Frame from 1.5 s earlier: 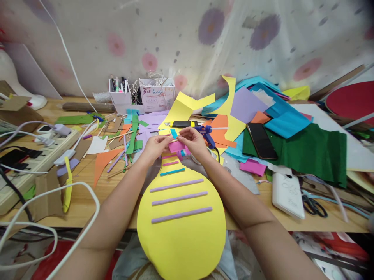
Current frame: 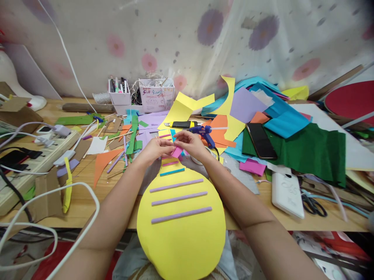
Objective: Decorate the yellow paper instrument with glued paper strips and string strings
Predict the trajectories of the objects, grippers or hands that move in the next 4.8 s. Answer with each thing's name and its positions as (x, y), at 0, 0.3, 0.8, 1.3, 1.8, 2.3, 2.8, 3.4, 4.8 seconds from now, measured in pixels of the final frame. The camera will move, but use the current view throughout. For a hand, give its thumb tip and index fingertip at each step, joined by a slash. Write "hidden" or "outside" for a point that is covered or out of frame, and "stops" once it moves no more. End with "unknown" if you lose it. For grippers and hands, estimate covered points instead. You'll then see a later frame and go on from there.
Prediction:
small pink paper piece: (176, 152) (176, 151) (168, 138) (167, 138) (169, 140) (169, 142) (171, 144) (171, 143) (166, 142)
blue hot glue gun: (205, 131) (205, 131) (205, 131) (214, 116) (191, 135) (190, 135) (193, 131) (208, 121) (207, 122)
left hand: (178, 149)/(176, 147) (178, 149)/(178, 147) (167, 137)/(165, 136) (165, 139)/(167, 136) (166, 140)/(170, 139) (166, 142)/(169, 140) (168, 144)/(170, 141) (168, 144)/(170, 141) (170, 142)/(168, 138)
right hand: (173, 142)/(175, 138) (174, 141)/(174, 135) (208, 145)/(216, 142) (209, 124)/(207, 125) (187, 142)/(193, 146) (186, 143)/(193, 146) (189, 139)/(197, 143) (200, 125)/(204, 134) (200, 127)/(203, 135)

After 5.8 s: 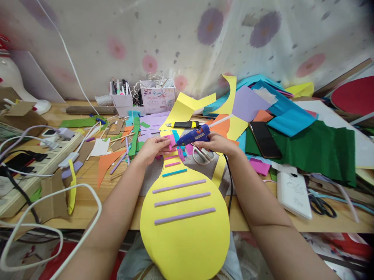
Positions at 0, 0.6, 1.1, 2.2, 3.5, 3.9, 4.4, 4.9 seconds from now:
blue hot glue gun: (196, 135) (197, 134) (197, 134) (204, 125) (205, 132) stops
left hand: (174, 141)/(172, 142) (174, 142)/(173, 144) (175, 142)/(172, 144) (177, 145)/(176, 147) (173, 137)/(170, 139) (176, 137)/(174, 137) (171, 131)/(174, 139) (175, 136)/(174, 143)
right hand: (193, 144)/(199, 147) (192, 143)/(200, 146) (193, 144)/(200, 146) (198, 133)/(204, 138) (183, 144)/(186, 143) (173, 149)/(174, 151) stops

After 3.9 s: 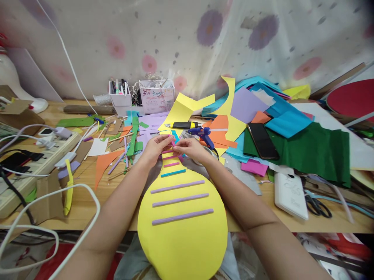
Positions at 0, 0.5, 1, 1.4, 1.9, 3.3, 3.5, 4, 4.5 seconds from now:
small pink paper piece: (173, 144) (172, 142) (172, 143) (163, 138) (163, 137) (170, 140) stops
white-handled scissors: (198, 161) (198, 161) (198, 161) (198, 161) (198, 150) (182, 149) (182, 149) (182, 148) (187, 146)
left hand: (175, 138)/(173, 138) (170, 132)/(173, 140) (174, 137)/(173, 143) (171, 135)/(167, 138) (167, 134)/(166, 135) (168, 139)/(169, 135) stops
right hand: (171, 149)/(173, 152) (173, 149)/(175, 154) (171, 149)/(172, 154) (193, 150)/(196, 149) (204, 157)/(208, 158) (180, 154)/(187, 148) (180, 154)/(187, 148) (182, 152)/(188, 148) (186, 147)/(192, 148)

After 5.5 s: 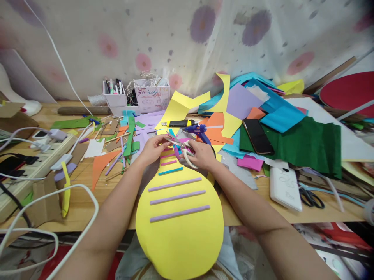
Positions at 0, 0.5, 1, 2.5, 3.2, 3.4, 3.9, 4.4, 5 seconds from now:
white-handled scissors: (183, 149) (184, 148) (185, 148) (193, 135) (188, 135) (189, 134) (189, 135) (191, 141) (190, 150)
left hand: (172, 144)/(172, 139) (174, 145)/(174, 141) (174, 144)/(173, 142) (171, 139)/(168, 137) (176, 144)/(169, 136) (176, 143)/(168, 135) (176, 144)/(166, 133) (167, 136)/(157, 130) (165, 135)/(154, 128)
right hand: (182, 152)/(188, 151) (183, 151)/(191, 150) (183, 150)/(191, 150) (180, 145)/(186, 142) (176, 144)/(183, 140) (177, 143)/(184, 140) (176, 143)/(184, 139) (184, 150)/(191, 143) (184, 160)/(195, 155)

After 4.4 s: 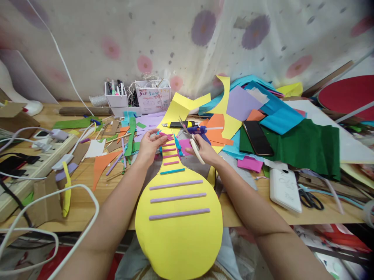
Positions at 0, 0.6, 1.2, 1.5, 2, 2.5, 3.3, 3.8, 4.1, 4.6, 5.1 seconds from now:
white-handled scissors: (192, 142) (190, 150) stops
left hand: (168, 137)/(158, 131) (166, 136)/(155, 129) (170, 139)/(160, 131) (170, 140)/(160, 131) (171, 140)/(159, 132) (171, 141)/(160, 132) (174, 144)/(163, 133) stops
right hand: (184, 150)/(191, 144) (185, 161)/(195, 156) (186, 159)/(192, 159) (187, 158)/(195, 159) (187, 159)/(194, 159) (187, 161)/(194, 158) (185, 161)/(195, 157) stops

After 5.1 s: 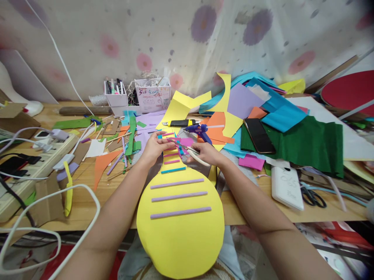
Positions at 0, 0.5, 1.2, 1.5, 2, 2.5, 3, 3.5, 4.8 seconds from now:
white-handled scissors: (189, 151) (189, 151) (190, 151) (192, 145) (195, 145) (197, 157) stops
left hand: (174, 144)/(165, 134) (175, 145)/(165, 134) (175, 146)/(163, 132) (173, 142)/(164, 132) (167, 133)/(166, 136) (171, 136)/(170, 142) (161, 131)/(162, 134) (163, 131)/(159, 138) (161, 136)/(161, 142)
right hand: (185, 160)/(193, 156) (186, 161)/(194, 156) (186, 160)/(196, 156) (187, 152)/(197, 152) (197, 152)/(201, 151) (173, 137)/(177, 139) (176, 135)/(180, 138) (175, 138)/(179, 139) (175, 138)/(178, 140)

